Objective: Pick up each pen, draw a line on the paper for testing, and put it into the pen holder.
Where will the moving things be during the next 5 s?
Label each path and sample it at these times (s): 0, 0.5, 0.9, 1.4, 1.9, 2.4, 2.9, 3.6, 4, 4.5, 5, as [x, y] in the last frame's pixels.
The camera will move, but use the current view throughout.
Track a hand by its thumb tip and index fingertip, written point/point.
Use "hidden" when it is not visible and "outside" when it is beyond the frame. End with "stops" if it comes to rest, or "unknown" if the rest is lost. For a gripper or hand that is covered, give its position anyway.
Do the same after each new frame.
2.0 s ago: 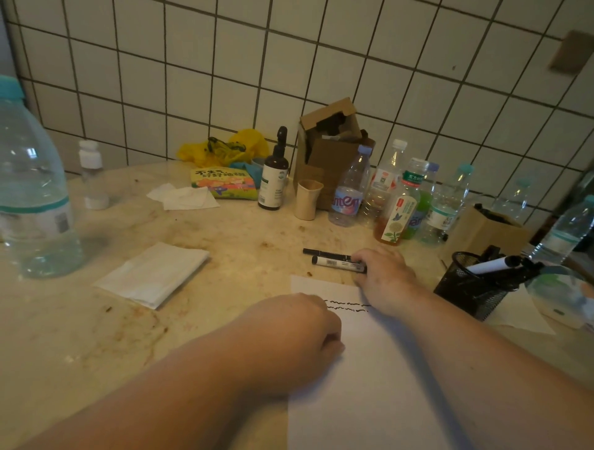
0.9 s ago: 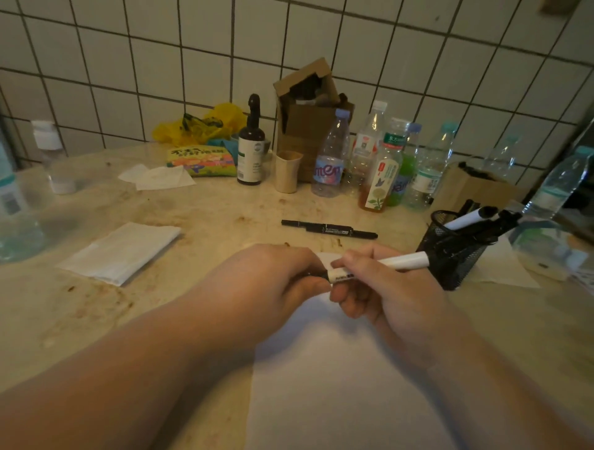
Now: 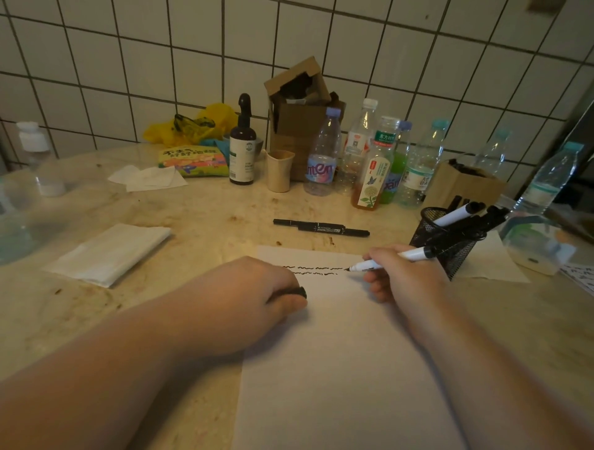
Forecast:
white marker with black cap: [392, 260] [381, 264] [392, 262] [381, 257] [344, 271] [333, 294] [329, 293] [468, 224] [460, 222] [452, 219] [444, 217]
left hand: [308, 295]/[292, 308] [309, 297]/[291, 311] [308, 296]/[293, 311] [295, 281]/[292, 283] [294, 277]/[298, 279] [293, 296]/[292, 301] [290, 291]/[284, 309] [298, 273]/[292, 277] [296, 273]/[290, 281] [293, 280]/[286, 292] [297, 289]/[285, 295]
right hand: [370, 252]/[363, 260] [358, 261]/[356, 270] [368, 262]/[363, 267] [367, 242]/[356, 253] [350, 266]/[333, 266] [335, 288]/[327, 290] [326, 290]/[320, 291] [476, 203]/[464, 208] [469, 206]/[464, 193] [418, 225]/[453, 186] [341, 253]/[335, 243]

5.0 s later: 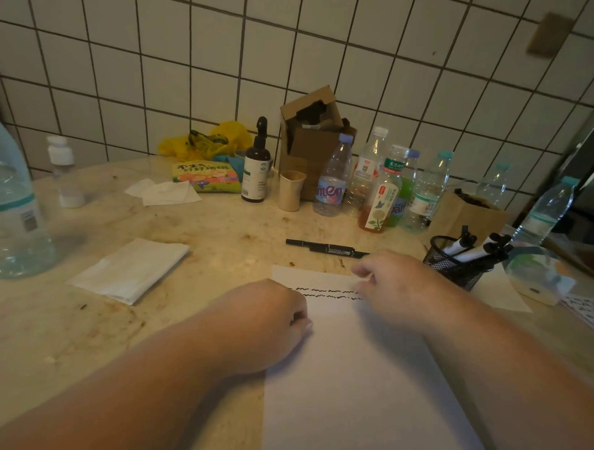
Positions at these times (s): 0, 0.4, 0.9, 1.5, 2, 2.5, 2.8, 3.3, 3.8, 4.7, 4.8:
black twin-tip pen: [343, 251] [343, 251] [359, 265] [388, 306] [453, 301] [414, 292] [412, 292] [414, 291] [423, 285] [356, 299] [358, 310]
left hand: [316, 314]/[302, 318] [310, 311]/[299, 316] [315, 315]/[300, 320] [343, 316]/[339, 306] [328, 324]/[314, 347] [323, 311]/[310, 317] [323, 315]/[309, 319] [323, 316]/[309, 320] [322, 313]/[312, 311] [320, 301]/[318, 293] [323, 307]/[318, 305]
right hand: [357, 279]/[349, 267] [363, 259]/[357, 247] [372, 270]/[366, 262] [359, 297]/[348, 312] [425, 284]/[418, 301] [398, 282]/[391, 289] [396, 286]/[390, 293] [398, 287]/[393, 294] [408, 275]/[401, 282] [380, 309]/[361, 297] [373, 319]/[356, 306]

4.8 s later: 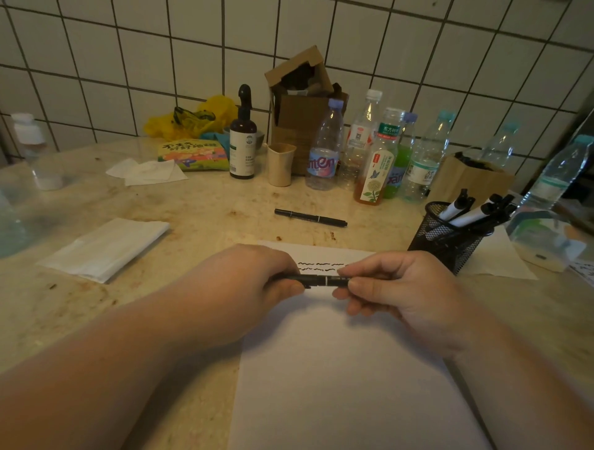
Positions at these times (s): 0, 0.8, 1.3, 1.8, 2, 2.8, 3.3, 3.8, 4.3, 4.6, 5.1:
black twin-tip pen: [345, 281] [382, 236] [481, 215] [449, 203] [439, 199] stops
black twin-tip pen: [311, 218] [311, 218] [311, 218] [311, 218] [311, 218] [308, 217] [335, 196] [349, 257] [424, 237] [426, 249] [418, 251]
left hand: [303, 278]/[300, 276] [311, 267]/[313, 250] [301, 264]/[304, 247] [303, 266]/[307, 247] [299, 267]/[307, 251] [287, 274]/[284, 282] [290, 277]/[280, 286] [318, 271]/[315, 273] [300, 266]/[290, 277] [305, 294]/[293, 288] [304, 300]/[291, 293]
right hand: [355, 288]/[339, 275] [424, 215]/[398, 223] [483, 200]/[462, 200] [475, 206]/[475, 182] [475, 206]/[506, 175] [327, 223]/[319, 208] [326, 207]/[331, 212] [325, 245]/[320, 262] [400, 225]/[390, 235] [401, 247]/[396, 250] [391, 253]/[388, 255]

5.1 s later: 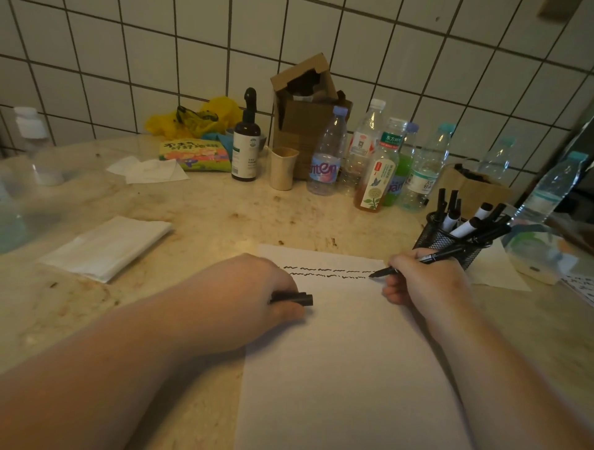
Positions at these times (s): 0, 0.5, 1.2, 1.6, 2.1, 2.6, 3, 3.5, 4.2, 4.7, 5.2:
black twin-tip pen: [440, 210] [440, 210] [440, 210] [440, 210] [440, 210] [440, 210] [440, 210] [440, 210] [440, 210] [440, 210] [398, 198]
black twin-tip pen: [420, 261] [421, 261] [389, 256] [381, 264] [356, 270] [345, 282] [356, 287] [347, 247] [458, 209] hidden hidden
black mesh pen holder: [445, 247] [445, 247] [445, 247] [445, 247] [445, 247] [445, 247] [445, 247] [445, 247] [445, 247] [445, 247] [409, 243]
left hand: [309, 306]/[294, 299] [311, 306]/[290, 301] [298, 277]/[295, 272] [300, 276]/[302, 268] [300, 275]/[302, 274] [296, 275]/[292, 285] [298, 288]/[295, 318] [298, 268]/[306, 264] [291, 271]/[294, 268] [287, 270]/[295, 266] [287, 274]/[289, 276]
right hand: [392, 261]/[390, 263] [397, 262]/[394, 266] [390, 241]/[361, 253] [364, 255]/[357, 262] [361, 268]/[343, 267] [349, 268]/[324, 277] [356, 269]/[328, 283] [355, 241]/[335, 241] [449, 189]/[459, 204] [466, 205]/[495, 205] [387, 232]/[418, 207]

